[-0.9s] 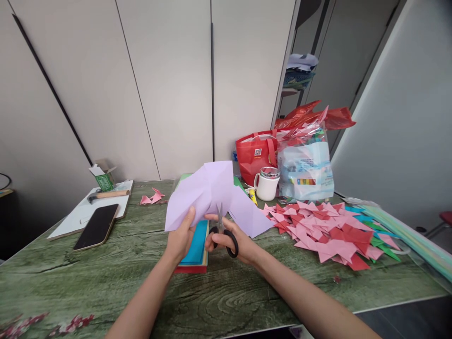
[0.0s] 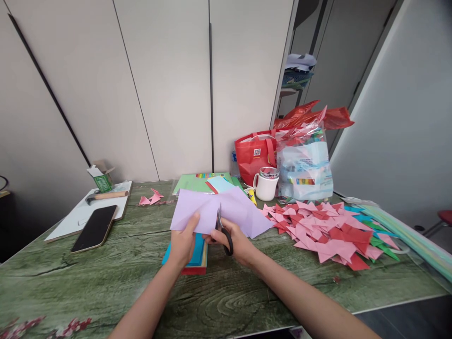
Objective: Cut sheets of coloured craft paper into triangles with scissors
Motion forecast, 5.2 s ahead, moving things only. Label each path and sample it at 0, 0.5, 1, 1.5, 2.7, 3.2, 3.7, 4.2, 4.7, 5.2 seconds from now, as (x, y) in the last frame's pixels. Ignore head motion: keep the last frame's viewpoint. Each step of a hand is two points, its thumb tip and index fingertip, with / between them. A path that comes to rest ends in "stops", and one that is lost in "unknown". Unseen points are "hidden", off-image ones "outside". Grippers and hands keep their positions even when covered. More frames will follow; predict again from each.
black-handled scissors: (222, 230) (230, 224) (219, 238) (220, 238) (221, 238) (221, 238) (221, 238) (222, 240) stops
lilac paper sheet: (205, 210) (219, 205) (200, 208) (197, 203) stops
left hand: (199, 213)/(195, 205) (204, 226)/(207, 213) (182, 211)/(183, 196) (188, 217)/(190, 206) (188, 217)/(191, 207) (189, 218)/(191, 209) stops
right hand: (212, 232)/(207, 227) (216, 227)/(214, 220) (207, 249)/(205, 241) (207, 247)/(206, 238) (207, 252)/(206, 234) (207, 249)/(213, 240) (208, 248)/(213, 238) (207, 250)/(212, 238) (208, 249)/(212, 238) (207, 248)/(208, 235)

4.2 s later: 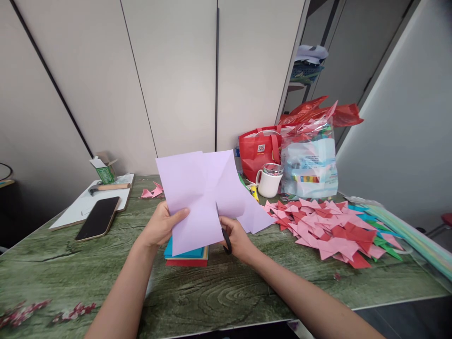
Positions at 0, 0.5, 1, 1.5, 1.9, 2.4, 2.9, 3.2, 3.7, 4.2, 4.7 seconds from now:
right hand: (209, 243)/(214, 232) (210, 242)/(213, 232) (209, 241)/(210, 229) (209, 238)/(209, 224) (209, 239)/(210, 225) (211, 237)/(211, 226) stops

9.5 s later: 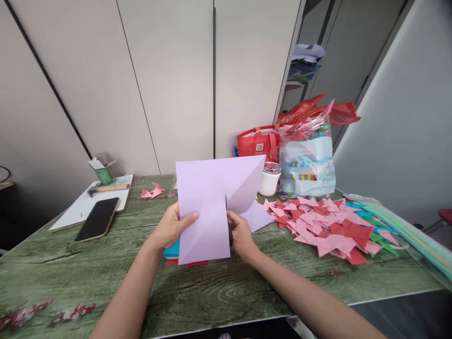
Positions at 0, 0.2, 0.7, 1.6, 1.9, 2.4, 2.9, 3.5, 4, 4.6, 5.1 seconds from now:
lilac paper sheet: (210, 205) (211, 205) (210, 206) (209, 209) (209, 209) (209, 210) (209, 211) (208, 211) stops

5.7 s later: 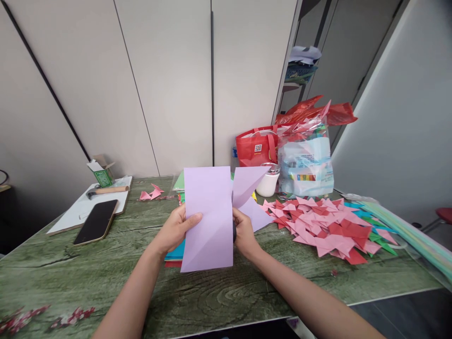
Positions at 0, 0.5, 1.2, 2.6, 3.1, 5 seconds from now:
black-handled scissors: (234, 232) (234, 232) (235, 230) (259, 190) (254, 216) (257, 198)
lilac paper sheet: (208, 217) (209, 217) (209, 216) (233, 190) (233, 201) (233, 201)
lilac paper half-sheet: hidden hidden hidden (252, 254) (252, 254) (250, 209)
turquoise paper sheet: (176, 251) (176, 251) (176, 251) (176, 251) (176, 251) (192, 224)
left hand: (202, 215)/(205, 207) (203, 216)/(206, 207) (203, 215)/(206, 206) (202, 220)/(194, 198) (210, 235)/(193, 203) (204, 230)/(188, 201)
right hand: (218, 224)/(217, 211) (218, 223)/(217, 211) (218, 223)/(217, 213) (253, 191)/(253, 189) (253, 220)/(255, 212) (255, 204)/(251, 195)

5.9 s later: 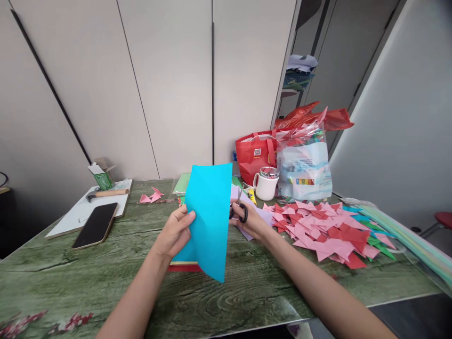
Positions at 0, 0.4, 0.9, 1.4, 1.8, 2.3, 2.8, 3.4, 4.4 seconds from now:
black-handled scissors: (239, 208) (248, 203) (258, 197) (261, 196) (244, 216) (241, 218) (250, 203) (254, 200) (217, 237)
lilac paper half-sheet: (256, 222) (256, 222) (256, 222) (256, 222) (242, 215) (246, 214) (248, 226) stops
turquoise paper sheet: (210, 217) (218, 209) (213, 206) (214, 207) (182, 184) (182, 181) (203, 192) (206, 188) (194, 166)
left hand: (196, 212)/(204, 204) (200, 208)/(200, 195) (192, 205)/(193, 195) (192, 208)/(194, 198) (173, 197)/(170, 191) (170, 196)/(169, 192) (182, 200)/(184, 200) (194, 209)/(196, 207) (186, 202)/(187, 194)
right hand: (233, 204)/(229, 203) (235, 203)/(228, 205) (244, 201)/(247, 193) (246, 198)/(250, 190) (238, 220)/(239, 211) (239, 216)/(239, 214) (238, 204)/(240, 196) (242, 202)/(246, 195) (206, 249)/(201, 233)

